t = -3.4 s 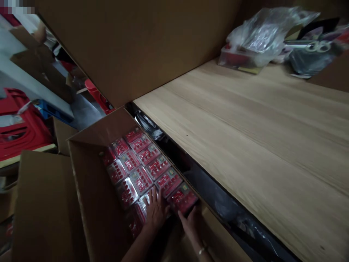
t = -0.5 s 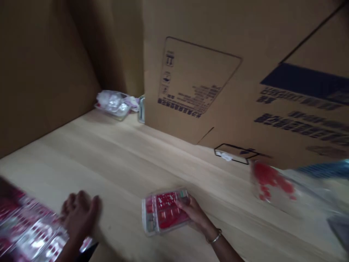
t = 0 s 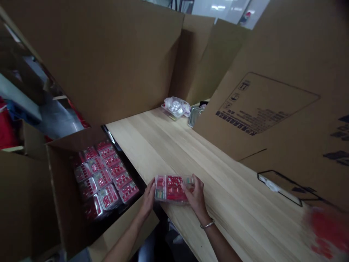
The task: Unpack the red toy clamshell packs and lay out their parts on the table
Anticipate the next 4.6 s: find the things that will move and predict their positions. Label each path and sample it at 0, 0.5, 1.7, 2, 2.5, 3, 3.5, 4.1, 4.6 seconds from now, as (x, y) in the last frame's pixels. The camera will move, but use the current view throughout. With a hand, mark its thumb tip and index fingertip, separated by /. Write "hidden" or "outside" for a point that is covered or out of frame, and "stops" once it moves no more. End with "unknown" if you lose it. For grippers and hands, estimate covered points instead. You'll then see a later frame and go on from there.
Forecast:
stack of red clamshell packs: (172, 189) (168, 194) (169, 195) (166, 195) (165, 195) (166, 196) (167, 195) (166, 193) (167, 192)
red toy clamshell pack: hidden hidden hidden hidden hidden hidden (182, 176) (185, 167) (185, 167)
left hand: (155, 185)/(156, 179) (154, 187)/(158, 181) (165, 202)/(158, 194) (164, 204)/(159, 191) (165, 206)/(159, 189) (163, 204)/(160, 190) (160, 200)/(157, 189) (160, 202)/(158, 191) (161, 198)/(159, 189)
right hand: (183, 184)/(192, 175) (176, 207)/(173, 177) (182, 201)/(181, 174) (180, 202)/(177, 175) (179, 202)/(176, 174) (179, 205)/(176, 176) (184, 187)/(186, 164) (179, 199)/(173, 173) (183, 192)/(178, 168)

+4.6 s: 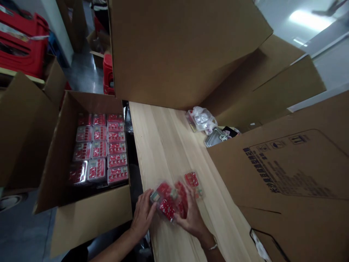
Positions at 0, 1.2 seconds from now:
right hand: (179, 209)/(185, 183) (165, 212)/(169, 185)

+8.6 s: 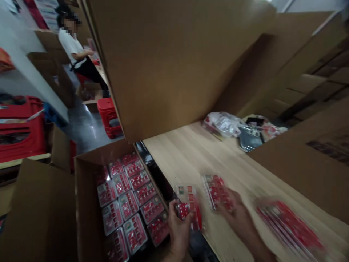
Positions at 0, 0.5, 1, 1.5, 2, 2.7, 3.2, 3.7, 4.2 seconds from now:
red toy clamshell pack: (188, 207) (197, 205) (202, 208) (200, 207) (196, 209) (200, 208) (199, 207) (198, 207) (194, 210)
left hand: (191, 213)/(179, 202) (187, 223)/(189, 210) (191, 208)/(192, 192) (194, 211)/(191, 198) (186, 209)/(184, 193) (190, 195)/(191, 192) (186, 194)/(185, 196) (186, 198)/(186, 197) (194, 210)/(185, 209)
right hand: (219, 200)/(219, 187) (191, 219)/(198, 199) (203, 216)/(207, 200) (200, 219)/(205, 201) (195, 223)/(200, 200) (200, 220)/(206, 200) (198, 219)/(204, 199) (196, 221)/(201, 199) (194, 229)/(194, 200)

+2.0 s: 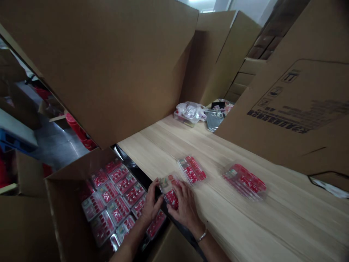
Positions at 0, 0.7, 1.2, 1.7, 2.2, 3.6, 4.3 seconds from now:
stack of red clamshell packs: (244, 182) (244, 182) (244, 182) (244, 182) (244, 182) (244, 177) (236, 187)
red toy clamshell pack: (171, 191) (173, 190) (173, 189) (171, 189) (169, 193) (189, 214) (187, 221)
left hand: (162, 194)/(159, 181) (164, 181)/(166, 178) (161, 181)/(161, 184) (159, 184)/(160, 184) (167, 192)/(162, 195) (185, 211)/(178, 209) (190, 228)/(187, 214)
right hand: (171, 204)/(172, 183) (173, 199)/(176, 181) (172, 199)/(175, 181) (171, 202)/(173, 182) (171, 209)/(168, 185) (241, 185)/(250, 166) (192, 240)/(198, 206)

